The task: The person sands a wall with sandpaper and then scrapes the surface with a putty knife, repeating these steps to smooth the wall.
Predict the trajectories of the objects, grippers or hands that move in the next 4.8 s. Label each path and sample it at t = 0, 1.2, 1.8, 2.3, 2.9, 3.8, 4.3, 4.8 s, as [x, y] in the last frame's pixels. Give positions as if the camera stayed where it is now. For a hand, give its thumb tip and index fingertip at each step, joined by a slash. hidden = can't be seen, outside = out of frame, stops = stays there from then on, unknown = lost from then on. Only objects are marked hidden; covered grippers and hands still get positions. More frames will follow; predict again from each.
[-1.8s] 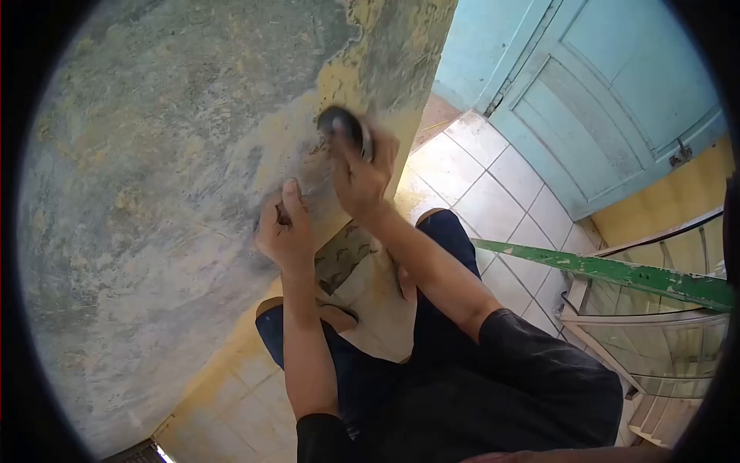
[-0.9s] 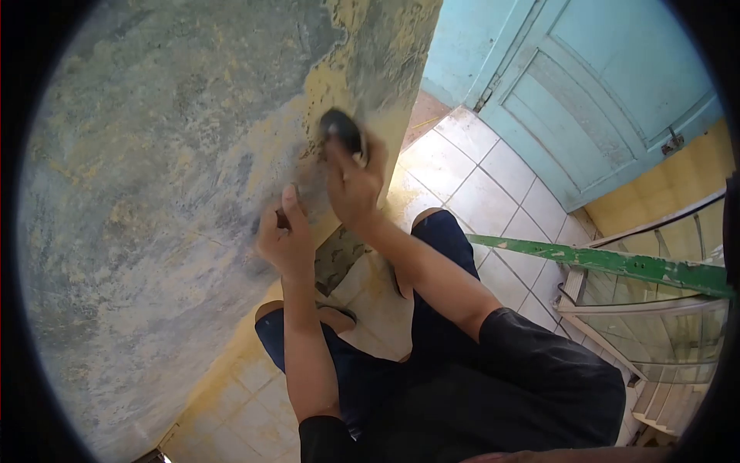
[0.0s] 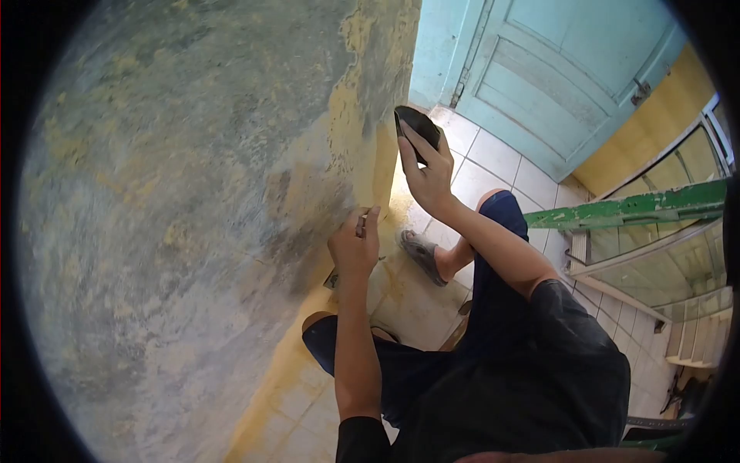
flat black scraper blade: [417, 131] [367, 103] [361, 121] [366, 126] [369, 111] [362, 104] [360, 128] [358, 132]
left hand: [374, 211]/[369, 216] [325, 383]/[343, 390] [377, 442]/[388, 443] [387, 434]/[397, 435] [400, 429]/[409, 430] [413, 427]/[420, 427] [415, 428]/[422, 427] [425, 440]/[432, 439]
right hand: [402, 142]/[402, 123] [361, 119]/[358, 102] [360, 139]/[348, 121] [364, 138]/[353, 121] [363, 125]/[357, 109] [359, 127]/[348, 103] [359, 145]/[347, 124] [356, 147]/[345, 131]

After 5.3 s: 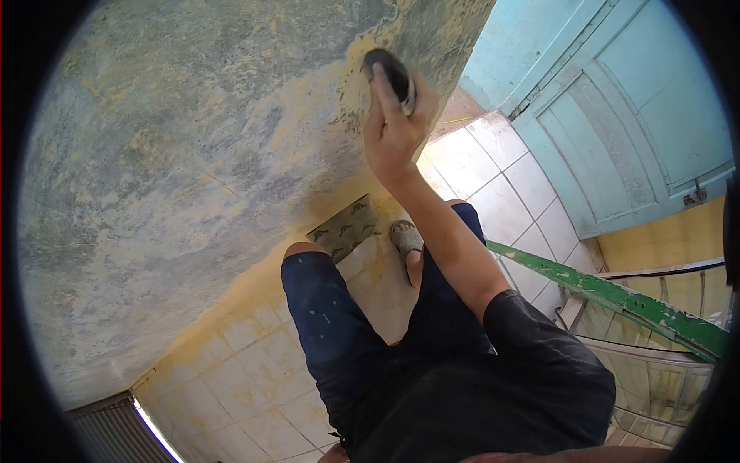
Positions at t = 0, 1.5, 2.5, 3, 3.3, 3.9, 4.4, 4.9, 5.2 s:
flat black scraper blade: [390, 76] [384, 77] [392, 63] [381, 92] [381, 92] [387, 80] [383, 99] [378, 104] [381, 97]
left hand: [332, 437]/[335, 429] [357, 173]/[349, 172] [360, 160]/[352, 163] [358, 161]/[349, 167] [361, 162]/[353, 166] [351, 167]/[347, 173] [345, 156]/[338, 172] stops
right hand: [380, 103]/[375, 74] [373, 80]/[379, 67] [381, 80]/[384, 54] [377, 103]/[375, 78] [380, 103]/[375, 72] [377, 98]/[375, 71] [370, 108]/[371, 86] [372, 121]/[370, 96] [376, 109]/[377, 82]

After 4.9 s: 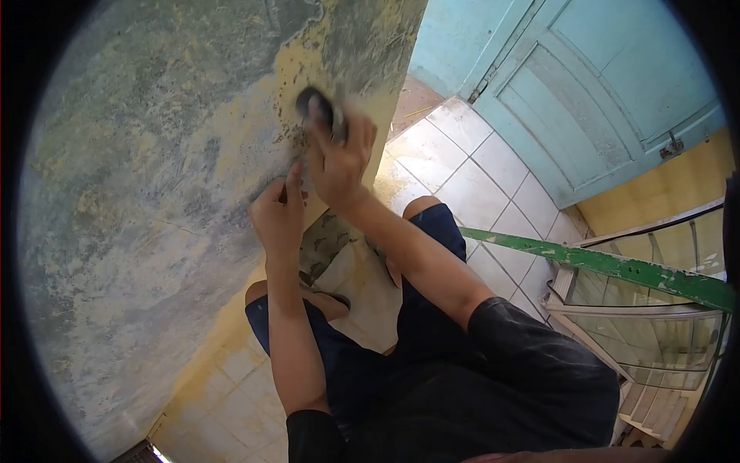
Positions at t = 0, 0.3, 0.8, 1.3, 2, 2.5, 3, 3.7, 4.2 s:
flat black scraper blade: [321, 112] [322, 104] [319, 109] [315, 125] [319, 140] [327, 129] [353, 155] [327, 163] [332, 142]
left hand: [299, 168]/[298, 190] [298, 169]/[298, 193] [296, 164]/[295, 189] [295, 165]/[296, 189] [290, 166]/[296, 194] [297, 167]/[302, 190] [332, 182]/[320, 161] [317, 172]/[322, 183] [319, 150]/[321, 162]
right hand: [319, 131]/[311, 106] [319, 119]/[316, 90] [312, 128]/[306, 100] [312, 146]/[302, 116] [315, 150]/[310, 130] [317, 144]/[316, 123] [360, 120]/[327, 133] [333, 146]/[357, 138] [317, 131]/[334, 125]

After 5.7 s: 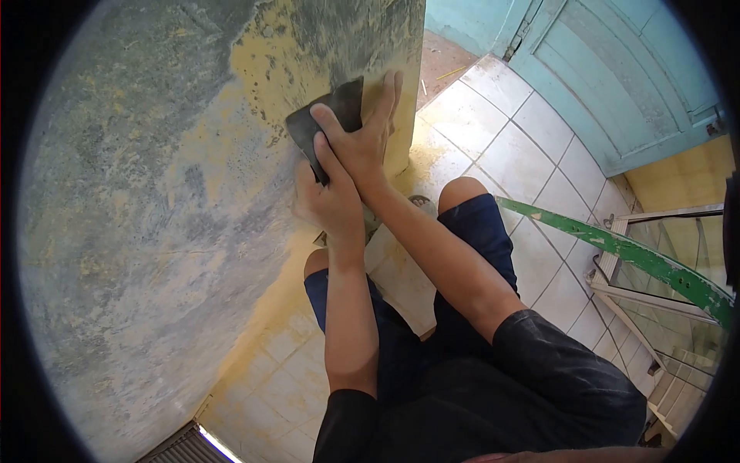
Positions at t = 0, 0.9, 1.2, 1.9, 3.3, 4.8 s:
flat black scraper blade: [326, 122] [322, 126] [319, 95] [324, 128] [328, 128] [314, 135]
left hand: [319, 136]/[323, 153] [317, 142]/[321, 164] [314, 111]/[315, 132] [319, 140]/[322, 155] [322, 138]/[325, 158] [309, 150]/[313, 159]
right hand: [312, 111]/[396, 69] [308, 116]/[393, 78] [309, 82]/[405, 51] [309, 120]/[394, 84] [310, 114]/[394, 80] [300, 126]/[386, 80]

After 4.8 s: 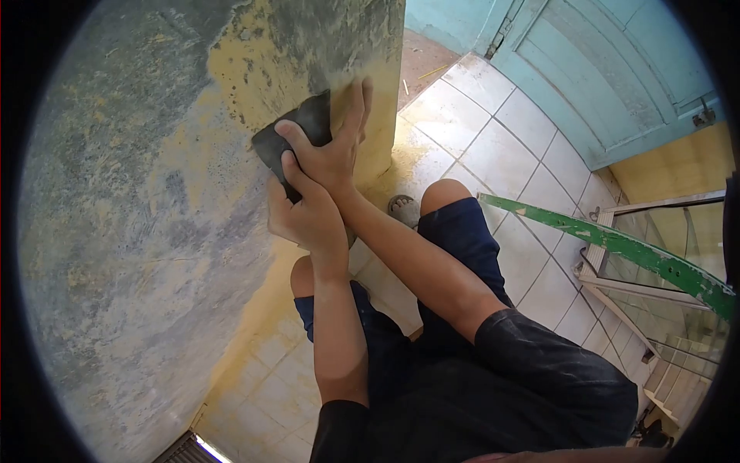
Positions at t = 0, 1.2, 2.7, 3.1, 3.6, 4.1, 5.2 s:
flat black scraper blade: [294, 138] [294, 99] [269, 106] [266, 118] [259, 107] stops
left hand: [289, 152]/[293, 162] [282, 114]/[284, 127] [258, 131]/[267, 146] [253, 133]/[263, 145] [246, 125]/[253, 136] [243, 131]/[250, 139] [250, 134]/[258, 147]
right hand: [280, 128]/[366, 80] [276, 82]/[377, 44] [256, 97]/[360, 32] [251, 103]/[357, 35] [247, 95]/[353, 25] [236, 103]/[355, 25] [237, 102]/[352, 24]

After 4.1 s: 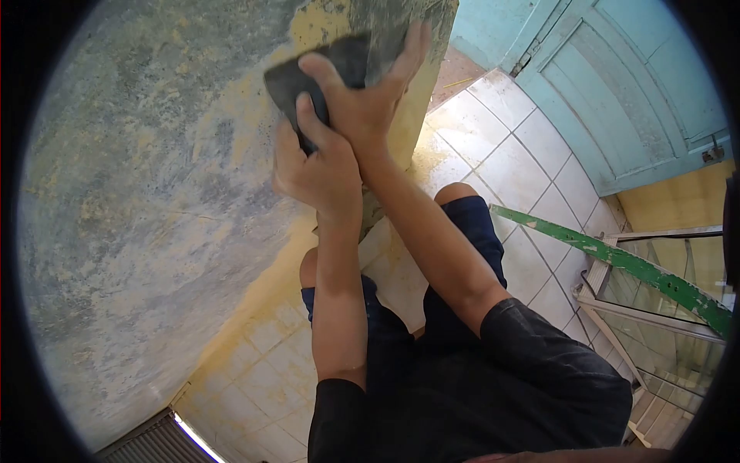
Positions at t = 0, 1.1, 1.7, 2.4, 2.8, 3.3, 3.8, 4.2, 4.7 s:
flat black scraper blade: [318, 83] [321, 81] [320, 116] [310, 61] [314, 99] [315, 83] [311, 58] [311, 58] [306, 38]
left hand: [300, 98]/[302, 108] [307, 102]/[310, 117] [307, 132]/[309, 139] [292, 78]/[296, 95] [298, 113]/[303, 129] [304, 97]/[304, 110] [304, 84]/[307, 106] [300, 79]/[300, 98] [290, 67]/[296, 91]
right hand: [297, 71]/[419, 23] [299, 70]/[415, 23] [305, 104]/[397, 53] [293, 42]/outside [296, 83]/[402, 31] [301, 69]/[414, 14] [293, 47]/outside [294, 45]/outside [280, 30]/outside

